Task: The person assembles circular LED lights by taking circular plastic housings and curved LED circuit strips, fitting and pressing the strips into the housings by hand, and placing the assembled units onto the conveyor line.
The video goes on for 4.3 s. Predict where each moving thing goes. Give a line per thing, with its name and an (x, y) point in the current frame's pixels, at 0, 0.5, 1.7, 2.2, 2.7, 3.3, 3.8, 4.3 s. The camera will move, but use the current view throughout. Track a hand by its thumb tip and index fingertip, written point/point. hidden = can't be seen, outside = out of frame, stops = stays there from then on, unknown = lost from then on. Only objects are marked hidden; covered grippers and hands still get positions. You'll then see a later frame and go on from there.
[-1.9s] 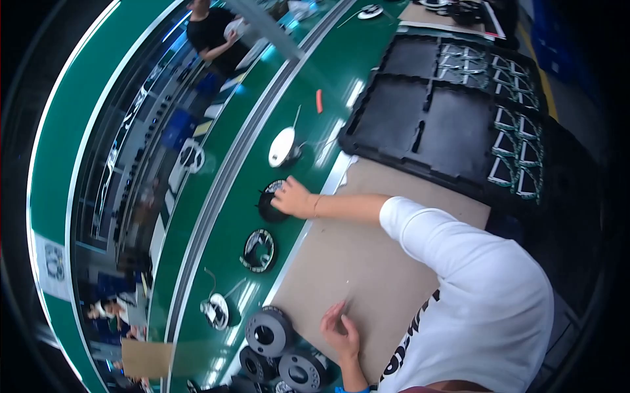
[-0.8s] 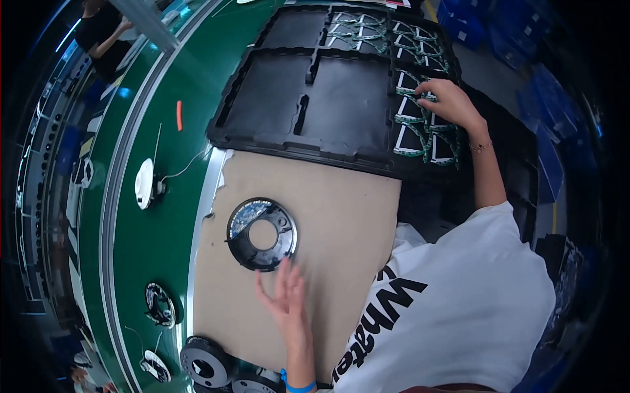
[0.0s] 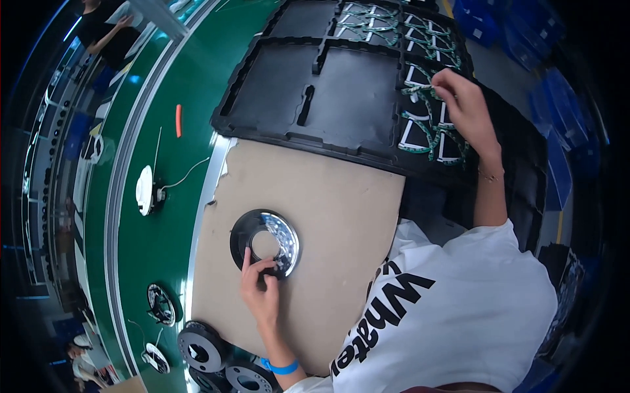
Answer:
black circular housing with blue circuit board: (265, 245) (262, 274) (278, 270) (283, 272) (286, 272) (300, 281) stops
curved green LED strip with ribbon cable: (423, 96) (263, 288) (265, 250) (268, 253) (270, 254) (299, 266) stops
left hand: (268, 276)/(272, 266) (272, 295)/(255, 271) (248, 270)/(244, 265) (274, 290)/(257, 268) (273, 293)/(258, 270) (272, 283)/(257, 265) (270, 283)/(260, 272) (269, 283)/(260, 274)
right hand: (439, 88)/(439, 85) (272, 270)/(263, 272) (268, 245)/(263, 240) (298, 253)/(264, 257) (294, 255)/(271, 254) (290, 276)/(285, 286) (287, 285)/(283, 287) (285, 279)/(281, 290)

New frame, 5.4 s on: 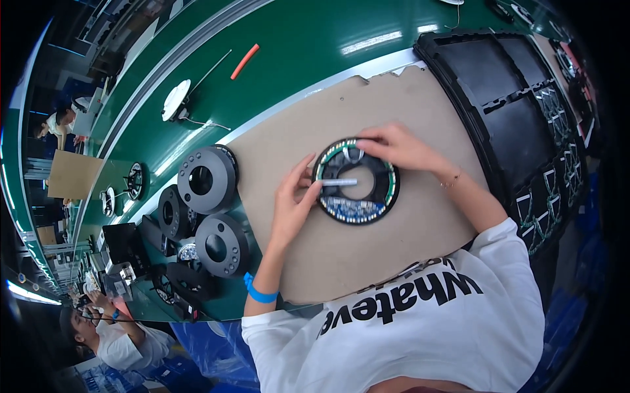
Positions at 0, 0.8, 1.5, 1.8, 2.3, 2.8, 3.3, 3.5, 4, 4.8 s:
black circular housing with blue circuit board: (356, 181) (322, 55) (282, 69) (282, 69) (282, 69) (282, 69) (282, 69) (282, 69) (270, 75) (359, 165)
curved green LED strip with ribbon cable: (358, 157) (327, 44) (291, 57) (291, 57) (291, 57) (291, 57) (291, 57) (291, 57) (271, 61) (370, 146)
bunch of curved green LED strips: (552, 112) (552, 112) (549, 114) (544, 111) (541, 106) (532, 117) (518, 129) stops
left hand: (320, 185)/(315, 158) (311, 199)/(316, 187) (304, 198)/(307, 185) (309, 200)/(317, 190) (331, 195)/(339, 185) (342, 197)/(351, 187) (344, 198)/(353, 188) (338, 171)/(347, 157) (344, 170)/(351, 155) (338, 184)/(300, 156)
right hand: (359, 146)/(356, 144) (334, 34)/(341, 36) (532, 111)/(549, 104) (541, 117)/(549, 104) (542, 111)/(548, 104) (544, 123)/(542, 89) (566, 122)/(566, 109) (535, 74)/(528, 54) (296, 80)/(274, 80) (387, 180)/(370, 181)

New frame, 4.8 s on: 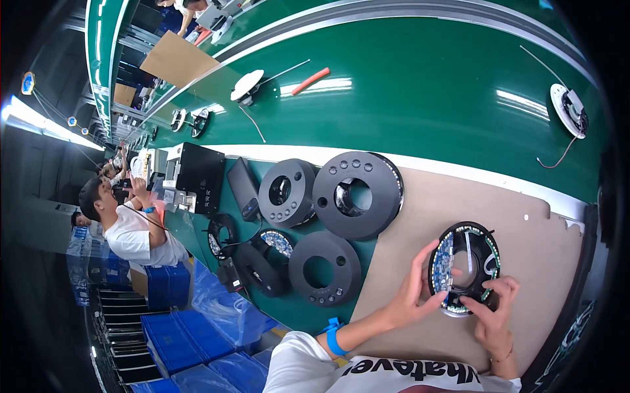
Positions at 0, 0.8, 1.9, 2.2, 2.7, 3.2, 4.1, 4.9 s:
curved green LED strip with ribbon cable: (484, 257) (490, 265) (485, 268) (485, 265) (483, 274) (478, 279) (470, 279) (473, 281)
left hand: (443, 294)/(432, 238) (445, 314)/(457, 258) (448, 300)/(467, 242) (444, 299)/(468, 239) (445, 298)/(468, 237) (446, 299)/(456, 231) (449, 251)/(452, 221) (439, 256)/(443, 245)
right hand: (475, 310)/(464, 303) (477, 320)/(464, 310) (488, 276)/(489, 265) (488, 275)/(490, 265) (473, 265)/(466, 259) (468, 259)/(468, 254) (462, 260)/(460, 254) (464, 265)/(467, 265)

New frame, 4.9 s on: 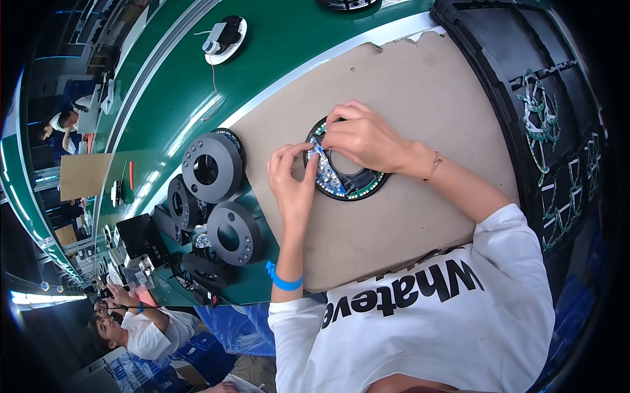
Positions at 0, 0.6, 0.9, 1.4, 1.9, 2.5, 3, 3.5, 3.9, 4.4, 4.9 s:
black circular housing with blue circuit board: (346, 159) (349, 160) (350, 160) (349, 159) (349, 159) (349, 160) (349, 142) (301, 34) (258, 37) stops
black circular housing with blue circuit board: (348, 3) (348, 3) (348, 3) (348, 3) (348, 3) (348, 3) (253, 40) (244, 60) (313, 79) (411, 137) (402, 162)
curved green LED strip with ribbon cable: (364, 153) (366, 154) (367, 154) (367, 153) (367, 153) (366, 154) (366, 132) (304, 26) (264, 31) stops
curved green LED strip with ribbon cable: hidden hidden hidden hidden hidden hidden hidden hidden hidden (525, 62) outside
left hand: (314, 159)/(308, 149) (317, 160)/(310, 149) (317, 160)/(310, 149) (317, 159)/(309, 148) (316, 158)/(309, 147) (322, 150)/(310, 134) (266, 57)/(238, 45) (260, 72)/(252, 70) (298, 114)/(294, 104) (390, 168)/(391, 147) (359, 160)/(354, 130)
right hand: (331, 147)/(332, 145) (336, 147)/(336, 148) (336, 148)/(336, 149) (332, 151)/(333, 149) (334, 149)/(337, 150) (337, 149)/(338, 152) (339, 113)/(338, 109) (313, 29)/(316, 27) (396, 10)/(397, 13) (541, 61)/(538, 54) unknown

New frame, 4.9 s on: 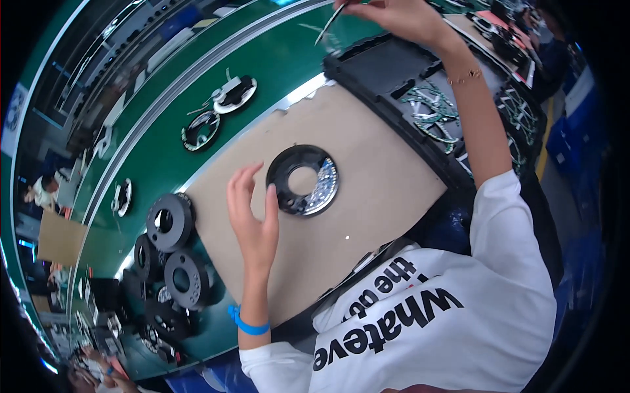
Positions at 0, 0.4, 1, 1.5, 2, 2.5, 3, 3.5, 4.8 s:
black circular housing with blue circuit board: (302, 181) (302, 181) (302, 181) (310, 164) (314, 191) (319, 195) (322, 194) (323, 195) (324, 211)
curved green LED strip with ribbon cable: (330, 27) (294, 199) (286, 175) (299, 167) (304, 175) (308, 172) (312, 174) (314, 176) (331, 201)
left hand: (271, 189)/(260, 165) (269, 198)/(278, 160) (269, 180)/(267, 176) (291, 185)/(290, 182) (279, 195)/(281, 190) (282, 189)/(281, 180) (292, 208)/(294, 180) (295, 207)/(297, 178) (298, 216)/(291, 214)
right hand: (346, 10)/(342, 5) (283, 192)/(265, 189) (315, 156)/(308, 188) (315, 145)/(321, 141) (320, 161)/(329, 169) (318, 158)/(318, 158) (342, 180)/(312, 166) (341, 184)/(320, 170) (307, 210)/(300, 203)

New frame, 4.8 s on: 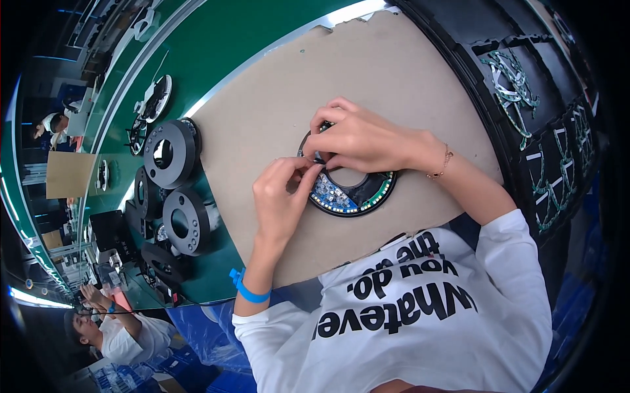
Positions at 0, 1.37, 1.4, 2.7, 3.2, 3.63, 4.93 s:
black circular housing with blue circuit board: (348, 170) (358, 165) (358, 165) (359, 162) stops
curved green LED strip with ribbon cable: (360, 159) (371, 154) (371, 154) (371, 151) stops
left hand: (315, 168)/(307, 165) (322, 196)/(321, 162) stops
right hand: (327, 164)/(319, 156) (340, 155)/(343, 156) (340, 155)/(343, 156) (342, 154)/(346, 154) stops

